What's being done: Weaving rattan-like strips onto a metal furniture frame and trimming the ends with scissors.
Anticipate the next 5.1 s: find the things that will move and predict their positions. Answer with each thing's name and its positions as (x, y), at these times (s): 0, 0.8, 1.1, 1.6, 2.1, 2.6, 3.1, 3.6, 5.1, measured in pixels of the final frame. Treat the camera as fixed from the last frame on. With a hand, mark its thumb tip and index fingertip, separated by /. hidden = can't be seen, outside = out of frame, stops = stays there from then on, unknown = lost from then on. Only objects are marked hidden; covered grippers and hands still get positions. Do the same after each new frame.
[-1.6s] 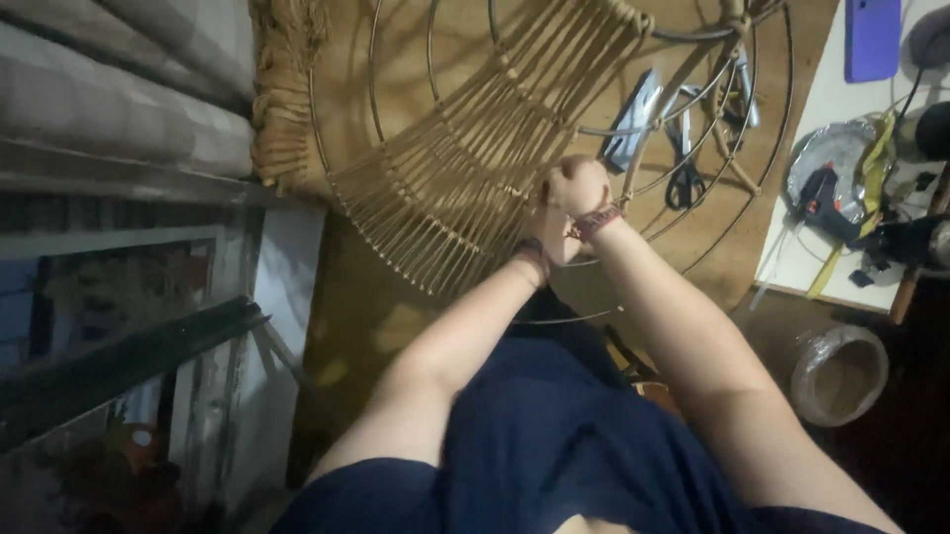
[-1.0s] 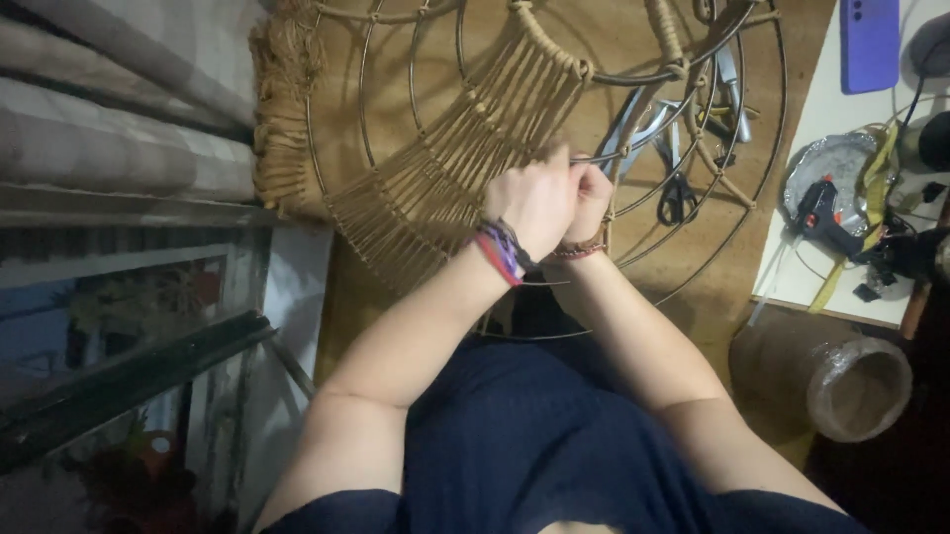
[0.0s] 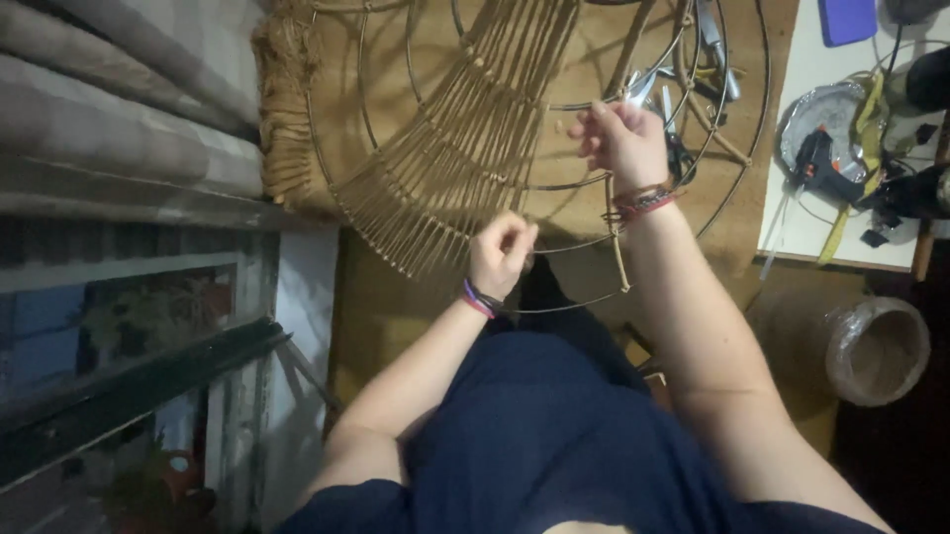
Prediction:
long tan rattan-like strand: (527, 200) (514, 175) (528, 164) (527, 310) (564, 259) (588, 36) (576, 69) (586, 118) (598, 206)
left hand: (529, 222)/(523, 233) (488, 224)/(501, 186) (499, 236)/(522, 185) (586, 158)/(571, 130) (580, 194)/(571, 192) outside outside/(606, 9) (590, 91)/(595, 110) (590, 176)/(565, 202)
right hand: (594, 102)/(592, 120) (554, 100)/(550, 99) (555, 102)/(550, 101) (569, 91)/(568, 104) (561, 85)/(560, 85) (591, 43)/(581, 51) (595, 81)/(582, 77) (567, 136)/(570, 105) (701, 138)/(705, 120)

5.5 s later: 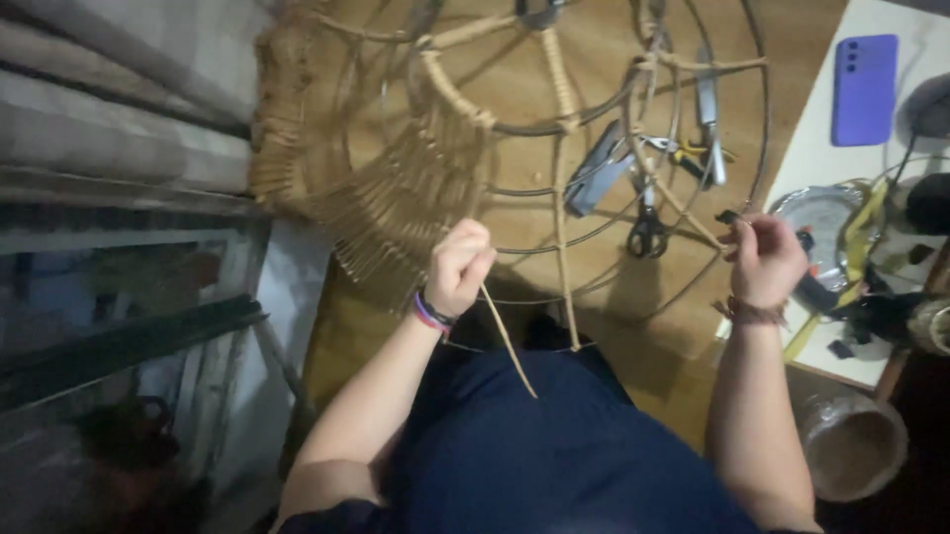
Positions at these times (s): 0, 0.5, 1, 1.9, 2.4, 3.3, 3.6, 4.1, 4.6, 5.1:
black-handled scissors: (647, 220) (647, 220) (647, 220) (647, 220) (637, 221) (552, 266) (535, 232) (531, 235) (539, 258) (522, 214)
black binder clip: (729, 218) (511, 229) (500, 196) (489, 190) stops
long tan rattan-like strand: (491, 304) (416, 299) (397, 288) (417, 279) (435, 290) (400, 302) (388, 301) stops
left hand: (491, 248)/(478, 272) (444, 252)/(430, 272) (435, 243)/(417, 263) (452, 232)/(446, 249) (459, 240)/(439, 266) (429, 245)/(417, 269) (418, 241)/(404, 267) stops
right hand: (735, 221)/(734, 226) (531, 237)/(540, 233) (501, 210)/(519, 202) (512, 222)/(524, 209) (629, 247)/(653, 237) (554, 297)/(575, 269) (546, 255)/(570, 264) (529, 266)/(562, 257) (538, 271)/(571, 274) (528, 246)/(565, 271)

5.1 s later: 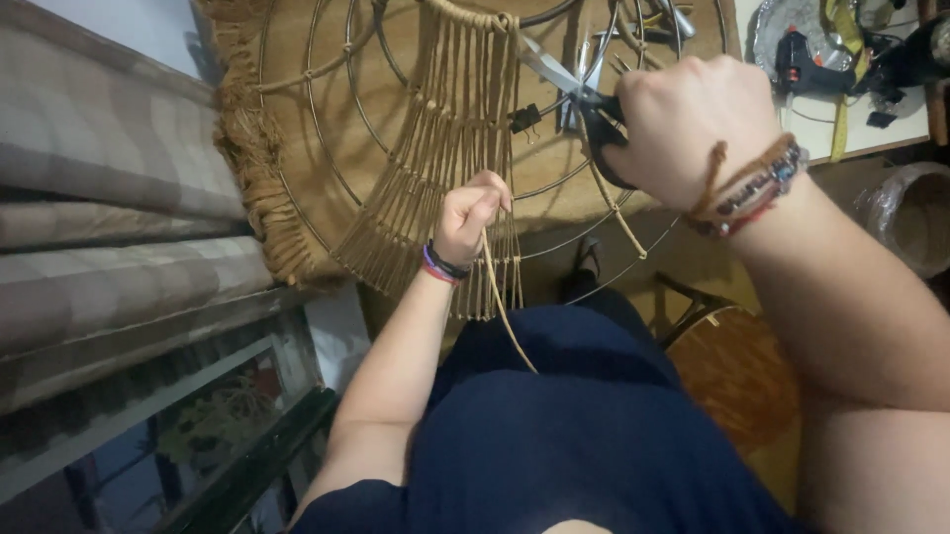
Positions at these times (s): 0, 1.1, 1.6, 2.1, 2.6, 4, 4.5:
black-handled scissors: (585, 98) (559, 72) (557, 70) (544, 56) (572, 65) outside (933, 118)
long tan rattan-like strand: (490, 267) (487, 278) (488, 285) (484, 287) (493, 291) (886, 243) (802, 195)
left hand: (493, 192)/(488, 232) (500, 208)/(494, 242) (501, 204)/(495, 242) (497, 209)/(490, 243) (509, 211)/(499, 245) (862, 249)/(847, 265) (776, 221)/(782, 237)
right hand: (600, 130)/(648, 133) (569, 105)/(613, 111) (559, 106)/(606, 108) (542, 94)/(596, 89) (583, 96)/(608, 88) (944, 205)/(939, 196) (917, 144)/(860, 139)

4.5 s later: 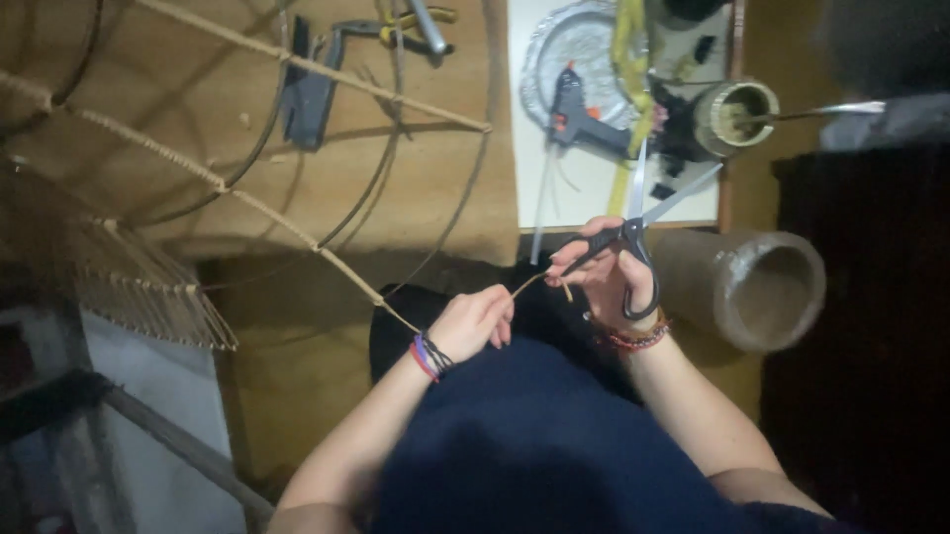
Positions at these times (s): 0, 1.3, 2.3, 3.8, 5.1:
black-handled scissors: (634, 233) (522, 465) (513, 436) (549, 425) (576, 375)
long tan rattan-like strand: (524, 285) (507, 431) (486, 427) (471, 408) (401, 422)
left hand: (506, 305)/(511, 325) (499, 446)/(494, 469) (503, 422)/(522, 387) (490, 399)/(507, 365) (419, 380)/(409, 335)
right hand: (626, 256)/(588, 234) (533, 460)/(525, 424) (523, 441)/(521, 409) (564, 433)/(556, 403) (572, 372)/(573, 347)

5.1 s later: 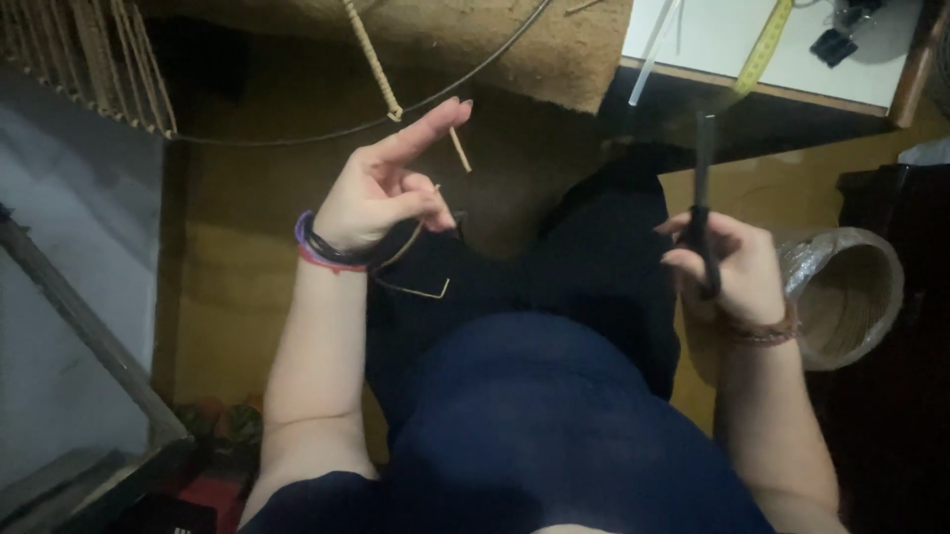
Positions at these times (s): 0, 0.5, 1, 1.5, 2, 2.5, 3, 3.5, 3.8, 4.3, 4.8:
black-handled scissors: (701, 223) (665, 231) (646, 215) (615, 78) outside outside stops
long tan rattan-like strand: (398, 260) (452, 222) (520, 208) hidden hidden hidden hidden hidden hidden hidden hidden
short tan strand piece: (459, 148) (517, 100) (512, 139) (509, 169) (484, 186) (499, 206) (568, 235) (577, 256) (580, 281) (585, 244) (572, 249)
left hand: (443, 198)/(450, 104) (519, 153)/(506, 68) (530, 153)/(542, 118) (506, 156)/(490, 131) (466, 179)/(457, 174) (476, 201)/(465, 200) (549, 245)/(540, 241) (557, 260)/(554, 269) (563, 260)/(570, 292) (575, 256)/(570, 250) (557, 248)/(564, 254)
right hand: (659, 260)/(663, 228) (637, 262)/(639, 238) (617, 256)/(628, 222) (609, 138)/(632, 91) outside outside (592, 225)/(588, 225) (601, 252)/(601, 248) (596, 281)/(599, 275) (597, 231)/(597, 234) (588, 230)/(577, 236)

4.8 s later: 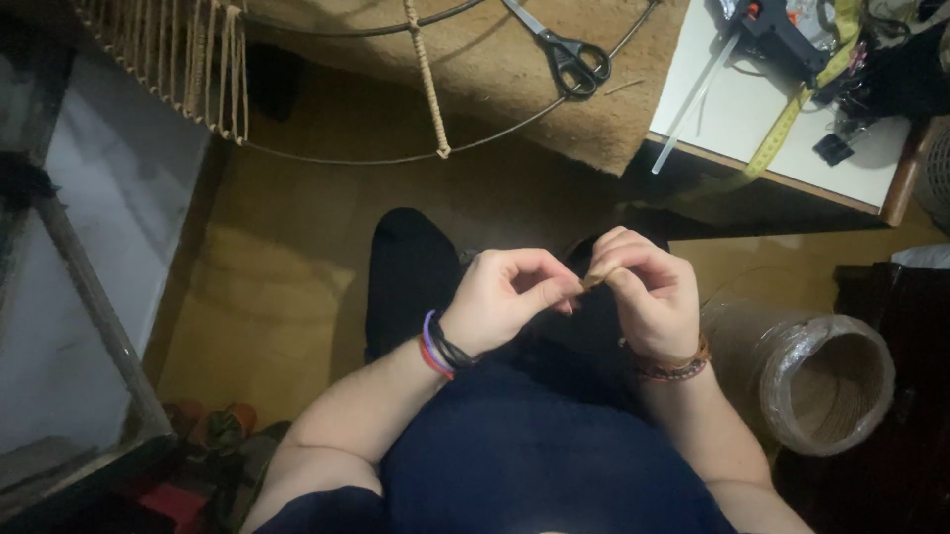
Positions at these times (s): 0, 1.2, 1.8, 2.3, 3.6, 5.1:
short tan strand piece: (589, 282) (575, 285) (578, 274) (576, 264) (572, 253) (561, 266)
left hand: (576, 279)/(581, 286) (565, 273)/(570, 288) (576, 281)/(568, 277) (567, 266)/(560, 279) (575, 269)/(566, 277) (557, 255)/(559, 258)
right hand: (605, 267)/(594, 272) (600, 267)/(586, 273) (587, 259)/(576, 263) (553, 287)/(570, 257) (578, 262)/(574, 259) (576, 254)/(568, 255)

